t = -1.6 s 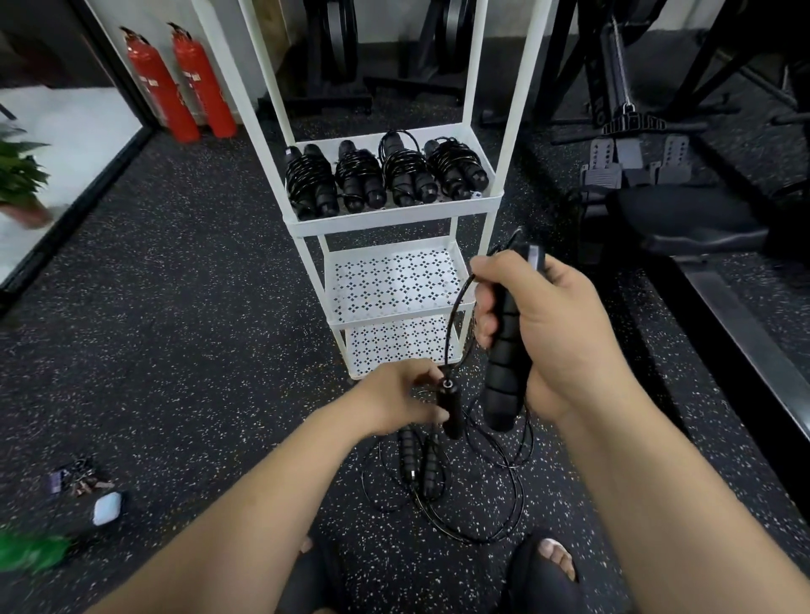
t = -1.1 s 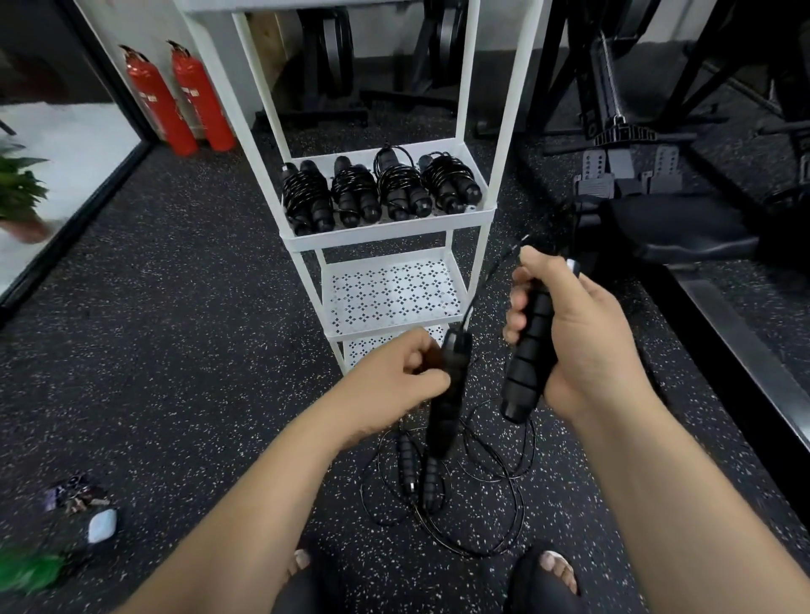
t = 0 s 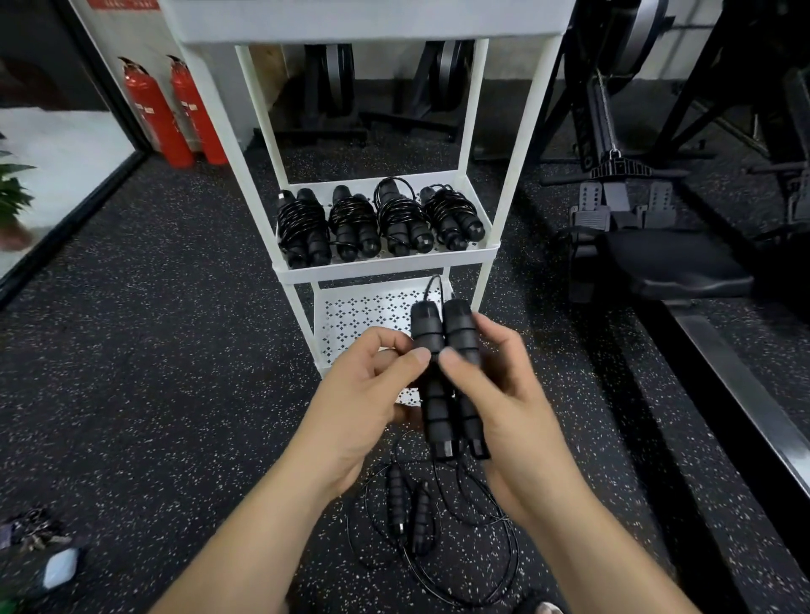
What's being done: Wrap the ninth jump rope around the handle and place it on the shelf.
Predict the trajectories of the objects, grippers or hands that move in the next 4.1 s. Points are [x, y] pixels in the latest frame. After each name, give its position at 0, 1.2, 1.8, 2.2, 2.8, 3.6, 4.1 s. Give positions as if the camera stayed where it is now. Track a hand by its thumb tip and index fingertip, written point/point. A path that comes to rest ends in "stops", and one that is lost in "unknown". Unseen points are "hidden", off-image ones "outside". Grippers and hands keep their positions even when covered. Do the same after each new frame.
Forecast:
black jump rope with foam handles: [449, 377] [445, 343] [478, 333] [469, 385] [432, 412] [460, 391] [425, 472]
left hand: [423, 351]/[418, 356] [389, 326]/[416, 345] [443, 405]/[445, 430] [436, 387]/[433, 414] [395, 390]/[405, 400] [450, 407]/[427, 416] [422, 397]/[409, 403]
right hand: [442, 360]/[463, 317] [423, 426]/[420, 362] [461, 390]/[473, 345] [485, 436]/[479, 389] [471, 513]/[415, 431] [476, 448]/[484, 394] [481, 539]/[447, 465]

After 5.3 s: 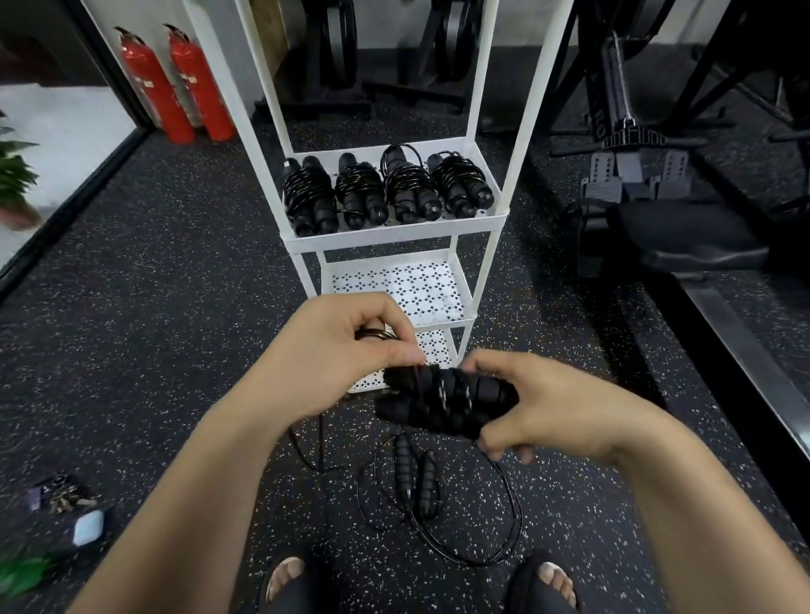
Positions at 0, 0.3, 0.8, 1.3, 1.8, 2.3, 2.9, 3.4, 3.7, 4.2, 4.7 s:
black jump rope with foam handles: [445, 399] [433, 403] [480, 297] [474, 348] [439, 413] [465, 300] [468, 377] [432, 431] [449, 318] [482, 313] [418, 407]
left hand: [428, 352]/[415, 344] [402, 329]/[394, 330] [446, 339]/[445, 366] [452, 357]/[434, 380] [424, 348]/[404, 348] [426, 330]/[447, 357] [456, 391]/[434, 394] [440, 354]/[419, 360] [411, 352]/[402, 375] [469, 386]/[455, 408] [424, 366]/[419, 359]
right hand: [491, 446]/[463, 402] [483, 459]/[452, 407] [483, 355]/[490, 315] [495, 395]/[483, 359] [494, 464]/[467, 419] [475, 368]/[471, 318] [486, 423]/[475, 378] [486, 473]/[460, 416] [478, 381]/[470, 335] [495, 346]/[508, 312] [456, 421]/[431, 383]

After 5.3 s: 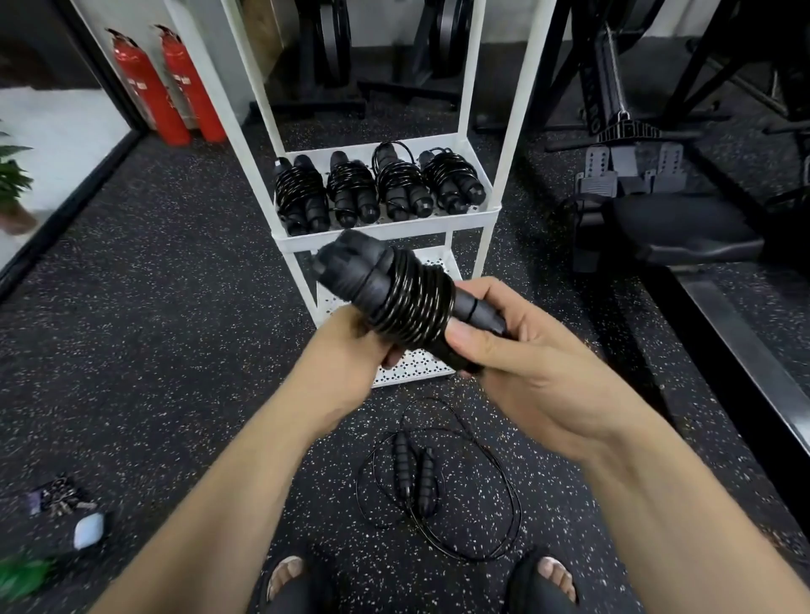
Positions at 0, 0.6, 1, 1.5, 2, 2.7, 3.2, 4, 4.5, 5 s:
black jump rope with foam handles: [408, 299] [443, 317] [494, 294] [508, 295] [468, 308] [442, 315] [446, 306] [426, 282] [440, 278] [446, 284]
left hand: [387, 327]/[396, 352] [418, 366]/[436, 376] [428, 329]/[438, 336] [447, 346]/[449, 353] [408, 302]/[415, 308] [398, 296]/[432, 303] [403, 294]/[439, 305] [429, 264]/[425, 295] [447, 261]/[429, 284] [455, 269]/[431, 294]
right hand: [450, 339]/[432, 312] [443, 376]/[471, 293] [462, 327]/[511, 280] [472, 313]/[535, 280] [437, 331]/[498, 298] [429, 346]/[452, 306] [455, 304]/[465, 305] [432, 281]/[433, 280] [465, 316]/[467, 303] [469, 356]/[467, 351]

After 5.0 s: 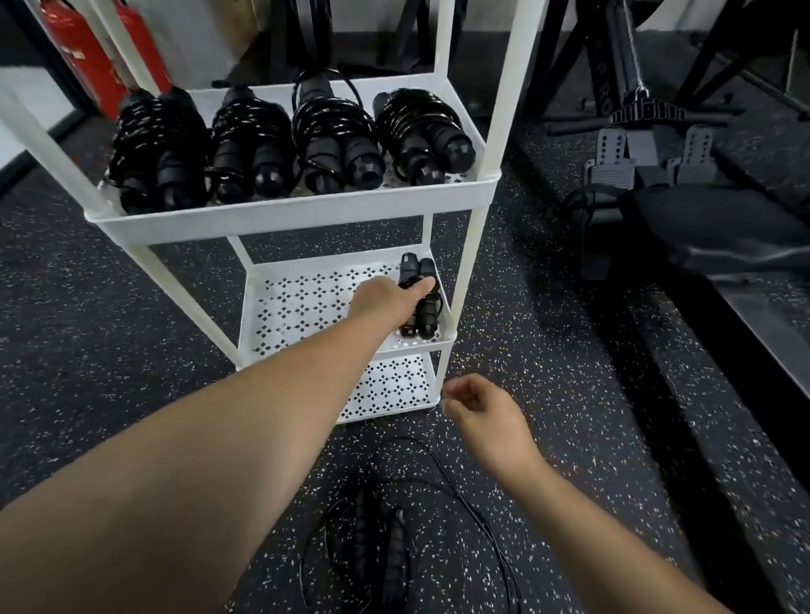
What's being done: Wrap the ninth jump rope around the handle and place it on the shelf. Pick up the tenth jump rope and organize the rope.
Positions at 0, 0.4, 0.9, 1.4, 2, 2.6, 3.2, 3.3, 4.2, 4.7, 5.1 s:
black jump rope with foam handles: [380, 547] [380, 547] [380, 547] [380, 547] [375, 545] [383, 488] [264, 242] hidden [364, 358] [265, 573] [227, 574]
left hand: [432, 276]/[400, 310] [394, 275]/[374, 318] [380, 355]/[377, 359] [367, 538]/[350, 534] [373, 560]/[362, 561] [367, 523]/[376, 486] unknown
right hand: [449, 402]/[446, 395] [440, 431]/[437, 425] [440, 457]/[434, 452] [408, 550]/[417, 557] [383, 575]/[396, 574] [388, 534]/[396, 492] unknown

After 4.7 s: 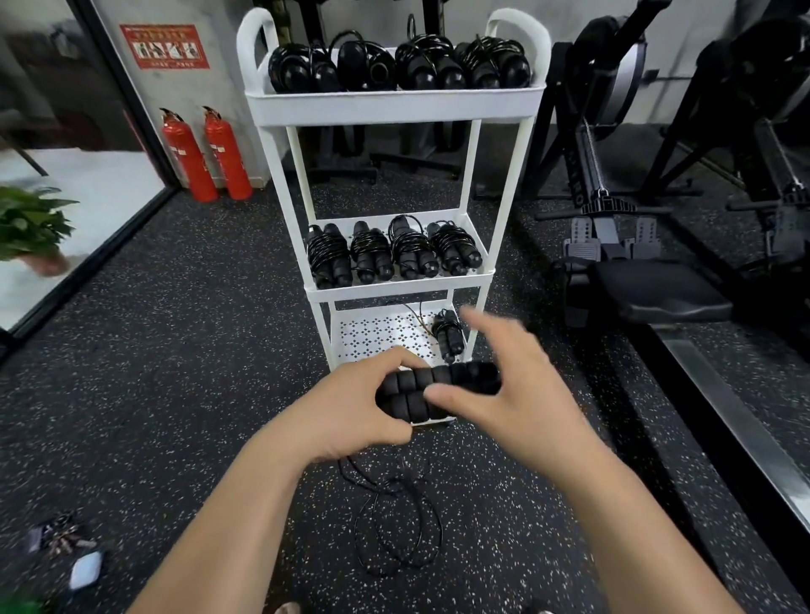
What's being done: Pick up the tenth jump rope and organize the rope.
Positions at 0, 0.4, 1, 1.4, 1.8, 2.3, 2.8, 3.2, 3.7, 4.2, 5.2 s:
black jump rope with foam handles: [433, 390] [433, 380] [456, 353] [438, 346] [475, 320] [419, 410] [441, 393] [480, 321] [448, 380] [436, 377] [425, 407]
left hand: [406, 430]/[431, 375] [402, 392]/[403, 330] [394, 320]/[406, 347] [421, 392]/[436, 411] [459, 394]/[460, 420] [405, 348]/[401, 356] [429, 355]/[421, 385] [466, 361]/[475, 377] [433, 366]/[412, 365] [411, 326]/[410, 348] [408, 336]/[394, 321]
right hand: [430, 393]/[457, 311] [422, 406]/[438, 384] [476, 329]/[446, 361] [447, 350]/[436, 347] [474, 327]/[486, 308] [436, 413]/[421, 397] [468, 444]/[455, 362] [474, 350]/[501, 310] [446, 411]/[448, 374] [470, 415]/[445, 368] [441, 433]/[430, 405]

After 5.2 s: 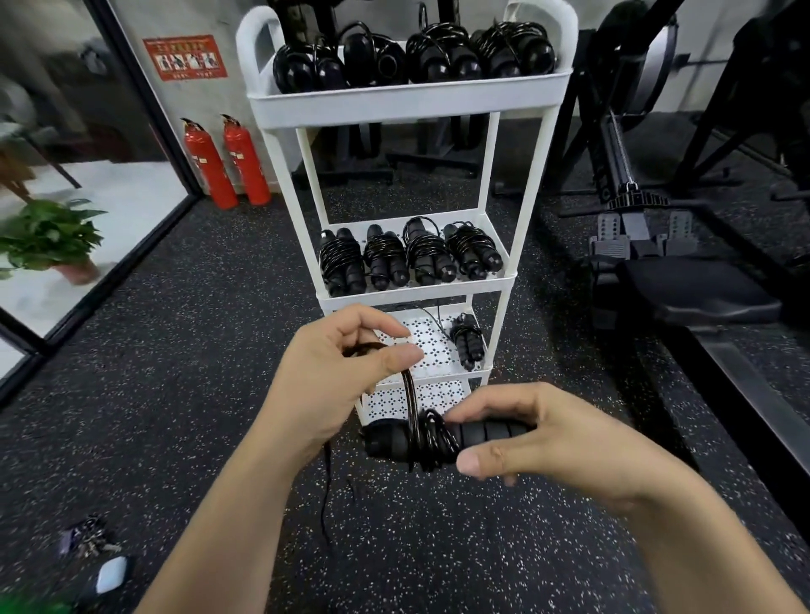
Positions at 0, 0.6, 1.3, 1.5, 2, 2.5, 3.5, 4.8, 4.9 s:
black jump rope with foam handles: [439, 439] [520, 299] [438, 432] [442, 424] [506, 309] [448, 404] [500, 320] [439, 334] [441, 334]
left hand: [421, 352]/[406, 335] [451, 354]/[465, 381] [434, 363]/[419, 362] [431, 353]/[426, 375] [483, 387]/[485, 408] [443, 364]/[431, 376] [498, 413]/[490, 437] [431, 364]/[451, 374] [437, 361]/[457, 372]
right hand: [459, 462]/[446, 428] [545, 323]/[534, 299] [458, 408]/[449, 420] [490, 382]/[468, 415] [564, 305]/[549, 343] [480, 364]/[491, 396] [560, 307]/[547, 340] [520, 312]/[454, 344] [526, 315]/[460, 338]

